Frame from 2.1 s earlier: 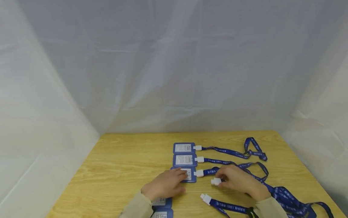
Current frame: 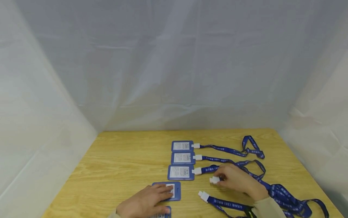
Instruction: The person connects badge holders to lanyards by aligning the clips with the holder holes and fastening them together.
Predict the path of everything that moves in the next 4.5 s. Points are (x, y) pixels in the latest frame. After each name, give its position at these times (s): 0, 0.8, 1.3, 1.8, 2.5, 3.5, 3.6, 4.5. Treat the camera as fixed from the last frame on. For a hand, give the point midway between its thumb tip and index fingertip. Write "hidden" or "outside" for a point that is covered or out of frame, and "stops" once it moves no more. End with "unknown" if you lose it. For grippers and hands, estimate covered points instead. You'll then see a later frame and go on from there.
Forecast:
blue badge holder: (166, 191) (171, 191) (172, 190) (176, 191) hidden (180, 190) stops
blue lanyard with white clip: (273, 190) (274, 190) (273, 190) (273, 190) (271, 189) (266, 187) (266, 187) (260, 184)
left hand: (169, 199) (173, 199) (174, 198) (177, 199) unknown
right hand: (208, 179) (209, 180) (207, 181) (206, 182) (204, 184) (197, 186) (195, 186) (192, 186)

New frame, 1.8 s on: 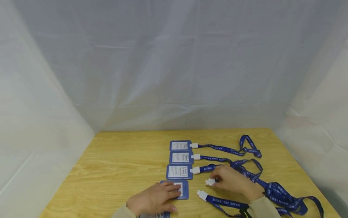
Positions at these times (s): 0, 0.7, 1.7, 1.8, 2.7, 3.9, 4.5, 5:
blue lanyard with white clip: (270, 188) (268, 187) (264, 185) (263, 185) (257, 183) (256, 182) (256, 184) (256, 190)
blue lanyard with white clip: (240, 206) (240, 206) (240, 206) (240, 206) (240, 206) (240, 206) (240, 206) (263, 210)
right hand: (205, 181) (202, 183) (195, 185) (194, 185) (191, 185) (190, 185) (197, 187) (198, 198)

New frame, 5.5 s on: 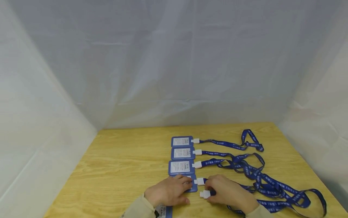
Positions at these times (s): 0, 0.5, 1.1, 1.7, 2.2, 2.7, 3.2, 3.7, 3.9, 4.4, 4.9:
blue badge holder: (160, 212) (160, 212) (160, 210) (159, 209) (162, 209) (167, 206) (170, 205) (174, 205) (176, 205) (180, 205) (182, 205)
left hand: (188, 191) (187, 188) (163, 207) outside outside (170, 217) (173, 214) (177, 214) (178, 214) (182, 215) unknown

